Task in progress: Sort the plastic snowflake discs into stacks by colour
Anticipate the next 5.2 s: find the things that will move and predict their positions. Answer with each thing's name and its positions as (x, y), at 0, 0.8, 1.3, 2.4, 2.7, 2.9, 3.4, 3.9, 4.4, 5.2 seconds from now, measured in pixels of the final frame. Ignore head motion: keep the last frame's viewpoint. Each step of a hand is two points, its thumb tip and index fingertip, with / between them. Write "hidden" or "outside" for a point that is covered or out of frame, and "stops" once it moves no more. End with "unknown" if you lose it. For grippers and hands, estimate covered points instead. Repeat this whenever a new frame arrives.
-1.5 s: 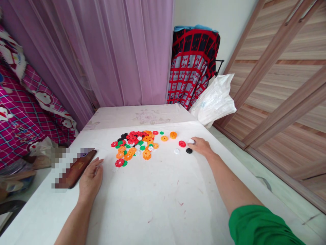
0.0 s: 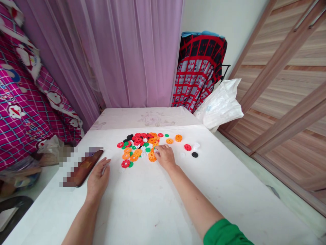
white snowflake disc: (156, 151) (185, 153) stops
orange snowflake disc: (152, 157) (152, 157) (152, 157) (152, 156) (150, 157) (151, 158) (172, 142) (169, 141) stops
right hand: (156, 153)/(154, 149) (186, 155)/(187, 147) (184, 155)/(183, 148) (152, 156)/(152, 150) (151, 158)/(152, 155) (150, 162)/(151, 156) (170, 143)/(172, 138) (169, 141)/(169, 139) (147, 146)/(147, 144) (156, 160)/(156, 159)

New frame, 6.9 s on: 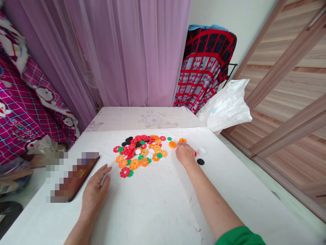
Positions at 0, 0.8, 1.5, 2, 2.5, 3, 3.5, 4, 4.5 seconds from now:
green snowflake disc: (159, 155) (159, 155) (159, 155) (170, 137) stops
orange snowflake disc: (164, 153) (164, 153) (164, 153) (164, 153) (164, 153) (164, 153) (163, 153) (169, 148) (172, 144)
right hand: (180, 149)/(177, 147) (176, 146)/(170, 142) (160, 157)/(160, 155) (170, 138)/(172, 138) (175, 135)/(172, 135) (175, 138)/(172, 136) (165, 151)/(163, 149) (169, 151)/(169, 145) (175, 145)/(174, 143)

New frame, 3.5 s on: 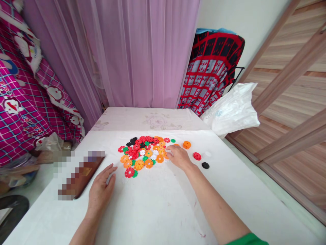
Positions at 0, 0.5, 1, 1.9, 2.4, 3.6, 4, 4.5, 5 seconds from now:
orange snowflake disc: (167, 155) (173, 150) (176, 146) (177, 145) (177, 145) (177, 145) (177, 145) hidden hidden
orange snowflake disc: (160, 159) (160, 159) (160, 159) (160, 159) (160, 159) (160, 159) (160, 158) (179, 144) (177, 145)
left hand: (114, 175)/(117, 169) (114, 174)/(117, 168) (114, 174)/(116, 169) (114, 175)/(117, 169) (114, 174)/(117, 169) (114, 174)/(117, 169) (114, 174)/(117, 169) (115, 171)/(118, 166) (116, 165)/(119, 161)
right hand: (169, 153)/(167, 150) (173, 153)/(173, 147) (179, 148)/(179, 145) (162, 150)/(165, 148) (159, 149)/(162, 145) (169, 155)/(166, 153) (160, 162)/(158, 154) (180, 146)/(180, 141) (178, 146)/(177, 141)

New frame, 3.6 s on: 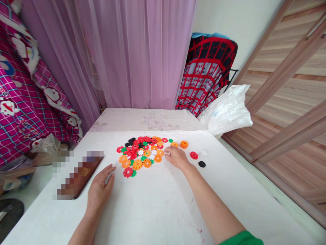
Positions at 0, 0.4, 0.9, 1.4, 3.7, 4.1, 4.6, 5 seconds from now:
orange snowflake disc: (158, 158) (158, 157) (177, 144) (175, 144) (174, 145) (174, 145) (174, 145) hidden
orange snowflake disc: (147, 163) (147, 163) (147, 163) (147, 163) (147, 163) (147, 163) (150, 160) (177, 142)
left hand: (113, 174)/(116, 169) (113, 174)/(116, 169) (114, 171)/(116, 166) (114, 165)/(117, 161) (114, 161)/(117, 157) stops
right hand: (167, 154)/(164, 153) (158, 161)/(156, 154) (178, 146)/(177, 141) (176, 146)/(175, 141) unknown

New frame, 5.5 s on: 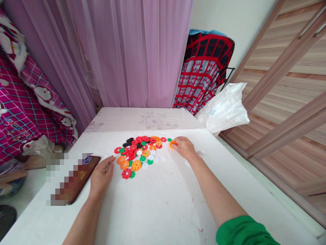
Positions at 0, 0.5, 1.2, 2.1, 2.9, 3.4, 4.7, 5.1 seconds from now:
white snowflake disc: (164, 158) (164, 160) (187, 161) (188, 162) (188, 162) (188, 162) hidden (187, 162)
white snowflake disc: (157, 159) (157, 159) (157, 159) (157, 159) (157, 159) (157, 158) (188, 161) (187, 161)
left hand: (112, 163)/(115, 159) (112, 163)/(115, 159) (113, 166)/(115, 161) (115, 164)/(113, 157) (137, 144)/(133, 139) (137, 178)/(130, 156) (130, 159)/(127, 153) (128, 161)/(126, 153)
right hand: (174, 145)/(173, 144) (162, 160)/(161, 156) (188, 162)/(188, 154) (172, 168)/(168, 166) (167, 166)/(163, 165) (157, 161)/(155, 158) (186, 163)/(187, 157) (187, 164)/(188, 157)

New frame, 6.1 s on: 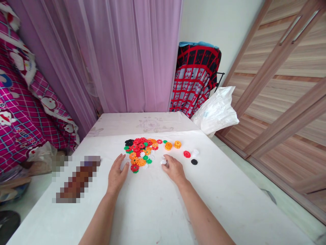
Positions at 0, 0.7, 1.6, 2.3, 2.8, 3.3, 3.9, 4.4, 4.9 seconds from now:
white snowflake disc: (153, 157) (154, 158) (164, 161) (164, 163) hidden hidden hidden hidden hidden
white snowflake disc: hidden hidden (154, 153) (154, 153) (154, 153) (153, 152) (163, 162) stops
right hand: (165, 165)/(163, 157) (154, 161)/(153, 159) (165, 163)/(164, 158) (165, 165)/(165, 157) (162, 158)/(161, 155) (154, 154)/(152, 150) (167, 163)/(165, 160) (165, 163)/(163, 162) (170, 158)/(169, 160)

